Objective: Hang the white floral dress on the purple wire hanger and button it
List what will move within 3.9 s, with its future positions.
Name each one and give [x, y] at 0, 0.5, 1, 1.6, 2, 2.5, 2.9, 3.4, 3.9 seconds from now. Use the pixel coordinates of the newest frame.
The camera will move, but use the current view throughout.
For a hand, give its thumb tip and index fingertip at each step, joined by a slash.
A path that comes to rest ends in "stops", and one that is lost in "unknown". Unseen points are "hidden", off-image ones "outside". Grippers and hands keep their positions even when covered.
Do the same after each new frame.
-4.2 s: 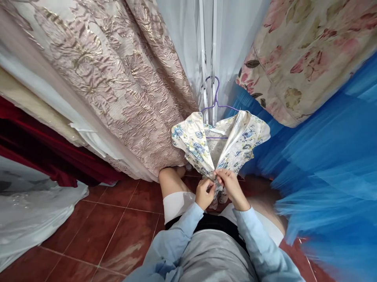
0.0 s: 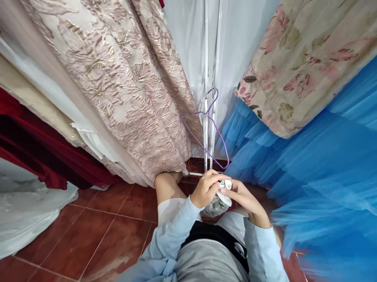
white floral dress: [219, 200] [224, 208] [219, 186] [210, 167] [204, 154] [207, 153] [208, 154] [211, 159] [233, 164]
purple wire hanger: [206, 117] [206, 117] [206, 117] [206, 117] [206, 117] [209, 115] [210, 113] [219, 113] [238, 116]
left hand: [220, 183]/[231, 181] [220, 196]/[217, 199] [197, 196]/[198, 189] [170, 144]/[173, 145] unknown
right hand: [219, 192]/[218, 190] [235, 199]/[233, 200] [241, 149]/[238, 151] [233, 146]/[238, 153] [226, 145]/[235, 155] [229, 141]/[241, 153] [229, 137]/[230, 146] [237, 129]/[238, 141] [256, 139]/[275, 154]

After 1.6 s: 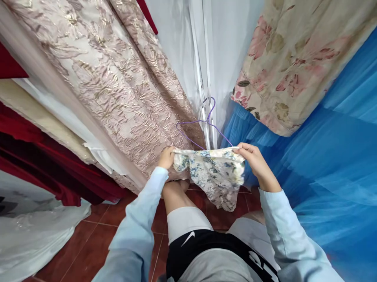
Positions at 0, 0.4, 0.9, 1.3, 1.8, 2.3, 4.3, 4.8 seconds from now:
white floral dress: [214, 172] [206, 160] [210, 159] [211, 159] [215, 164] [236, 167] hidden [198, 174]
purple wire hanger: [206, 123] [206, 123] [208, 121] [209, 120] [217, 119] [234, 120] hidden hidden
right hand: [234, 150]/[240, 156] [226, 149]/[237, 158] [229, 145]/[242, 155] [228, 141]/[231, 150] [235, 133]/[238, 144] [254, 141]/[275, 154] [238, 171]/[243, 166] [204, 186]/[214, 194]

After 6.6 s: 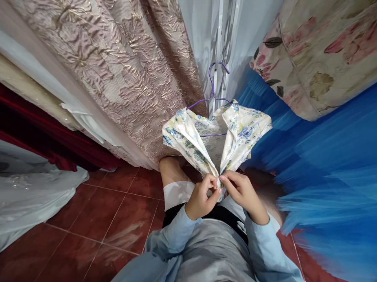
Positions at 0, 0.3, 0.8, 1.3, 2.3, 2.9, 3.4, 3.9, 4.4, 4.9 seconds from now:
white floral dress: [213, 145] [211, 148] [211, 142] [218, 140] [204, 130] [200, 149] [214, 173] [220, 164] [227, 160] [232, 151]
left hand: [220, 190]/[215, 189] [217, 191]/[212, 191] [214, 191]/[212, 192] [212, 111]/[210, 116] [148, 99]/[155, 107] [173, 135]/[172, 135] [213, 153]/[211, 153] [220, 141]/[216, 135] [231, 163]/[230, 156] [212, 155]/[202, 162]
right hand: [220, 179]/[224, 188] [216, 140]/[220, 146] [208, 106]/[216, 112] [216, 110]/[222, 120] [208, 153]/[212, 158] [196, 136]/[193, 134] [201, 145]/[202, 132] [220, 142]/[216, 146] [229, 142]/[227, 146] [249, 108]/[244, 116]

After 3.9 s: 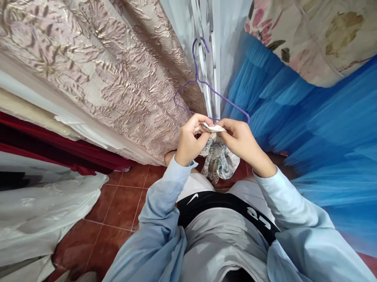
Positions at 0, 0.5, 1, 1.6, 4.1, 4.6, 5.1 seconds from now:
white floral dress: [219, 155] [226, 150] [232, 138] [216, 130] [201, 126] [194, 132] [200, 129]
purple wire hanger: [197, 82] [197, 82] [197, 82] [197, 82] hidden [212, 66] [212, 66]
left hand: [216, 130]/[211, 124] [230, 153]/[230, 144] [211, 146]/[202, 154] [184, 126]/[186, 127] unknown
right hand: [217, 131]/[213, 136] [225, 131]/[224, 135] [248, 85]/[243, 96] [227, 94]/[227, 109] [216, 151]/[210, 146] [204, 153]/[212, 158] [218, 153]/[219, 160]

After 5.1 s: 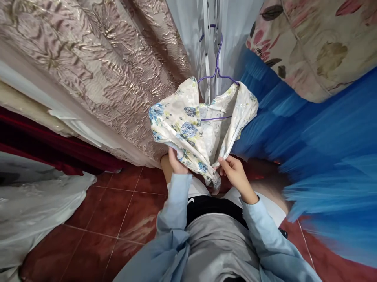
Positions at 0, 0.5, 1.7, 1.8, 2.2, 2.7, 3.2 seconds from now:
white floral dress: [200, 133] [210, 120] [211, 122] [213, 123] [215, 122] [215, 119] [208, 128]
right hand: [217, 157]/[218, 165] [219, 163]/[220, 171] [217, 175]/[220, 180] [219, 175]/[222, 181] [221, 178]/[225, 185] [218, 182]/[222, 189] [205, 89]/[207, 106]

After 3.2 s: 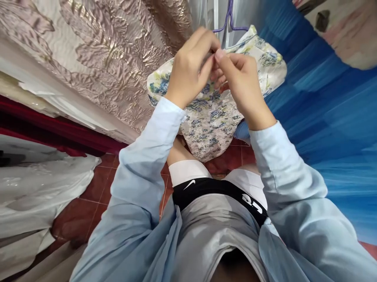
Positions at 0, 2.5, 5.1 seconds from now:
white floral dress: [213, 106] [253, 113] [223, 98]
left hand: [217, 52]/[216, 58] [210, 125]/[202, 129] unknown
right hand: [213, 47]/[213, 74] [285, 60]/[284, 57] [147, 74]/[155, 78]

